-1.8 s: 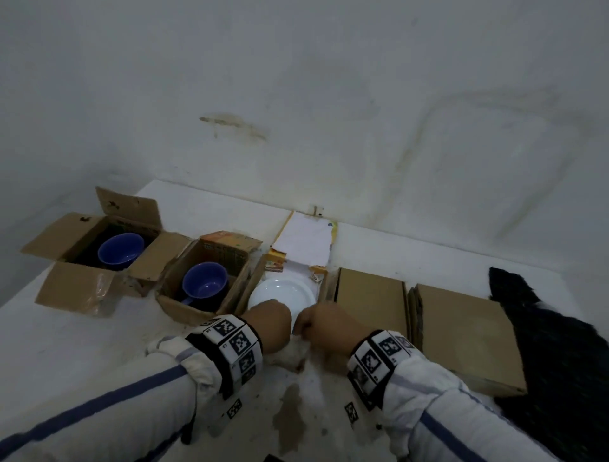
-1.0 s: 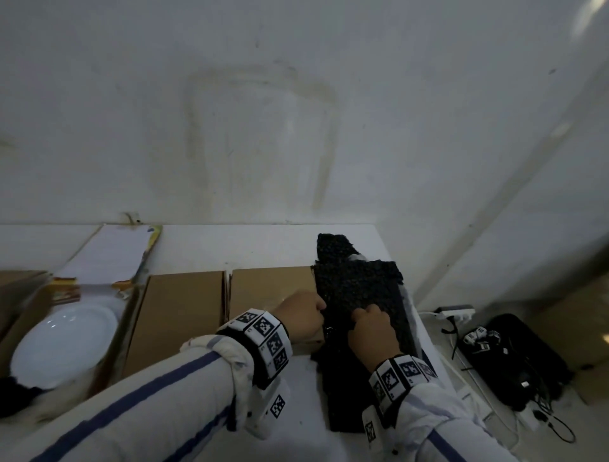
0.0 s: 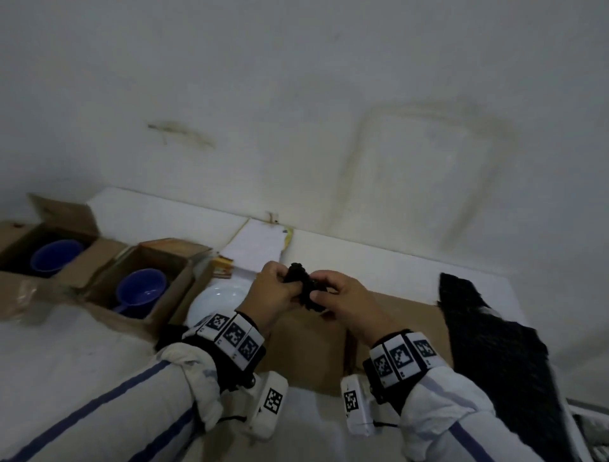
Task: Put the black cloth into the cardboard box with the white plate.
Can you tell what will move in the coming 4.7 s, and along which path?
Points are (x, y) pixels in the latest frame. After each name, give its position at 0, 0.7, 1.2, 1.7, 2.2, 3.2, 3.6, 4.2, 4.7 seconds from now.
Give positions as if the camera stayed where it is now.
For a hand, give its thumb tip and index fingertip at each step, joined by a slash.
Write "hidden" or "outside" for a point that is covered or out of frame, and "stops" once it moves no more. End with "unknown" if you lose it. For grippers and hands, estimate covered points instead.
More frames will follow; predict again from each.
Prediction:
small black cloth scrap: (301, 285) (248, 277) (248, 285) (259, 286) stops
crumpled black cloth scrap: hidden hidden hidden hidden hidden (432, 338) (271, 294) (212, 269) (217, 273)
left hand: (303, 284)/(292, 277) (222, 331)/(227, 304) (222, 332)/(225, 306) (315, 309)/(312, 302) (436, 362)/(431, 341) (410, 309)/(408, 310) (263, 275)/(251, 280) (217, 287)/(221, 269) (230, 298)/(225, 280)
right hand: (311, 293)/(305, 279) (256, 284)/(256, 287) (257, 292)/(251, 287) (322, 288)/(317, 286) (472, 372)/(481, 359) (423, 318)/(423, 311) (280, 289)/(270, 273) (224, 281)/(223, 278) (227, 289)/(227, 280)

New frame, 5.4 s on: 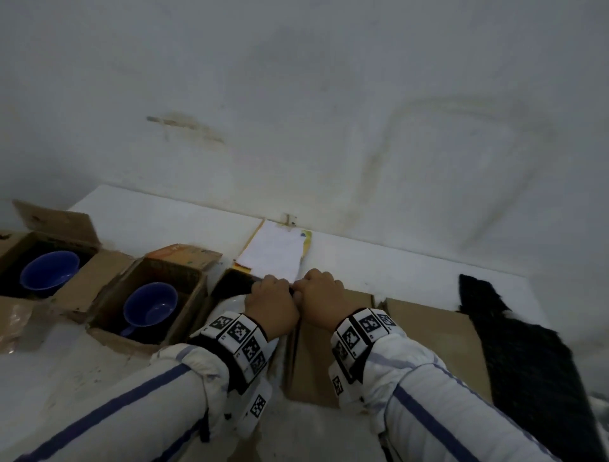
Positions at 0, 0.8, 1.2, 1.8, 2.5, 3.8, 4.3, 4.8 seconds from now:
square black cloth piece: hidden (518, 416) (532, 413) (402, 350) (248, 295) (258, 326) (255, 334) (253, 330)
left hand: (291, 296)/(287, 290) (493, 391)/(488, 362) (527, 377)/(506, 374) (384, 323)/(389, 328) (230, 299)/(232, 299) (246, 313)/(242, 297) (253, 289)/(251, 278) (245, 312)/(247, 289)
right hand: (299, 296)/(294, 287) (509, 401)/(513, 384) (525, 373)/(542, 386) (422, 329)/(417, 310) (261, 331)/(259, 326) (268, 331)/(268, 298) (259, 295)/(262, 281) (259, 327)/(256, 289)

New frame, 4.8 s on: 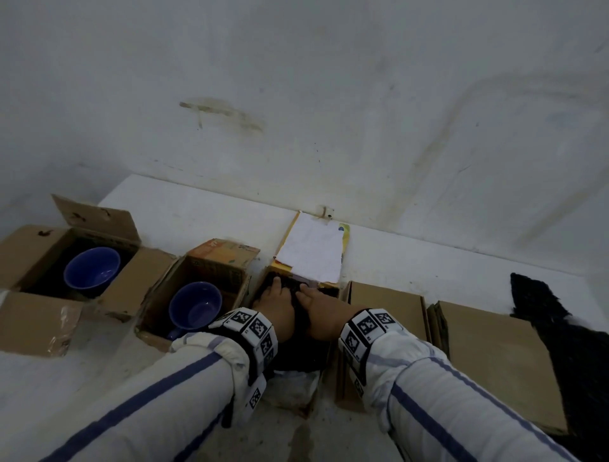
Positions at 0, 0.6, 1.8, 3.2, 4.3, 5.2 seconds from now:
square black cloth piece: (299, 333) (326, 353) (371, 349) hidden hidden hidden
large textured black cloth sheet: (580, 381) (580, 381) (588, 449) (285, 320) (293, 326) (288, 326)
left hand: (287, 313)/(286, 287) (331, 306)/(327, 292) outside/(591, 404) (253, 308)/(265, 287) (279, 369)/(273, 306) (271, 383)/(270, 316)
right hand: (303, 329)/(296, 288) (357, 314)/(346, 301) outside (322, 349)/(319, 340) (299, 376)/(304, 305) (299, 392)/(299, 314)

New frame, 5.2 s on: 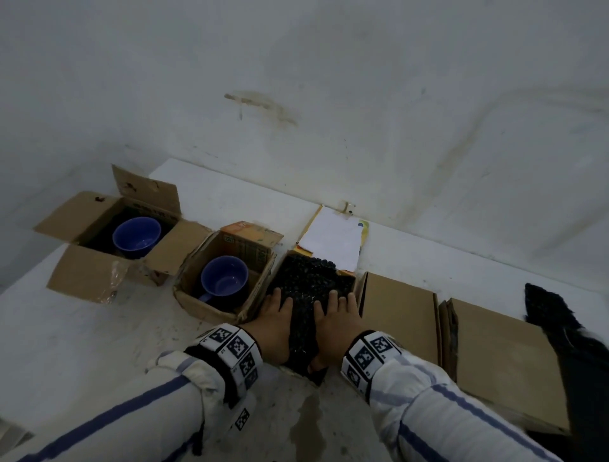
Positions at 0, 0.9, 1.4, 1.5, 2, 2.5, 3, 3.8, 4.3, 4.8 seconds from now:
large textured black cloth sheet: (304, 307) (307, 320) (307, 321) (311, 319) (300, 302) stops
large smooth black cloth sheet: (588, 400) (588, 400) (588, 400) (588, 400) (588, 400) (588, 400) (590, 415) (561, 363) (510, 357) (509, 351)
left hand: (286, 353)/(289, 295) (289, 343)/(295, 294) (302, 355)/(290, 294) (301, 350)/(294, 291) (426, 331)/(425, 291) (567, 393)/(555, 367) (598, 393)/(570, 374) (568, 345)/(579, 357) (516, 340)/(522, 355) (475, 339)/(492, 351)
right hand: (312, 365)/(316, 296) (304, 295)/(308, 264) (303, 305)/(306, 268) (310, 292)/(313, 272) (449, 310)/(437, 307) (579, 408)/(584, 386) (599, 392)/(597, 396) (606, 365)/(608, 359) (547, 376)/(558, 359) (589, 351)/(592, 333)

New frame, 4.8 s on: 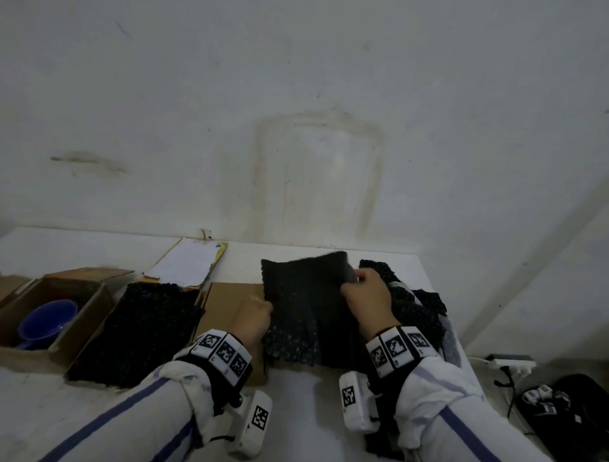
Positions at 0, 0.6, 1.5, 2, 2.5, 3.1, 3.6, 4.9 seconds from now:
large smooth black cloth sheet: (307, 310) (211, 276) (165, 334) (145, 327) (158, 330) (162, 339) (163, 345) (152, 328)
left hand: (271, 306)/(275, 310) (180, 283)/(201, 293) (131, 306)/(130, 314) (102, 306)/(118, 280) (133, 314)/(143, 283) (145, 312)/(149, 286) (147, 316)/(150, 285) (112, 367)/(126, 320)
right hand: (345, 288)/(349, 275) (224, 250)/(212, 233) (200, 318)/(186, 302) (176, 324)/(172, 311) (158, 319)/(168, 296) (163, 324)/(173, 283) (160, 323)/(173, 297) (145, 378)/(165, 307)

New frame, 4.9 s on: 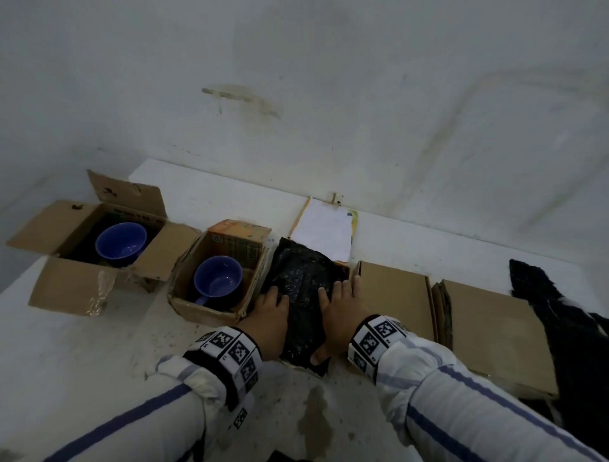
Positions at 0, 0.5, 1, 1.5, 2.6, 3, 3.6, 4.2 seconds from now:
left hand: (280, 337)/(284, 289) (273, 341)/(281, 310) (283, 336)/(287, 304) (307, 351)/(282, 287) (301, 353)/(287, 279) (301, 354)/(287, 280) (323, 356)/(292, 286) (317, 353)/(295, 288)
right hand: (313, 356)/(320, 282) (314, 361)/(316, 288) (311, 361)/(315, 292) (289, 298)/(285, 252) (318, 292)/(324, 280) (339, 317)/(322, 264) (334, 321)/(334, 288) (330, 318)/(323, 286)

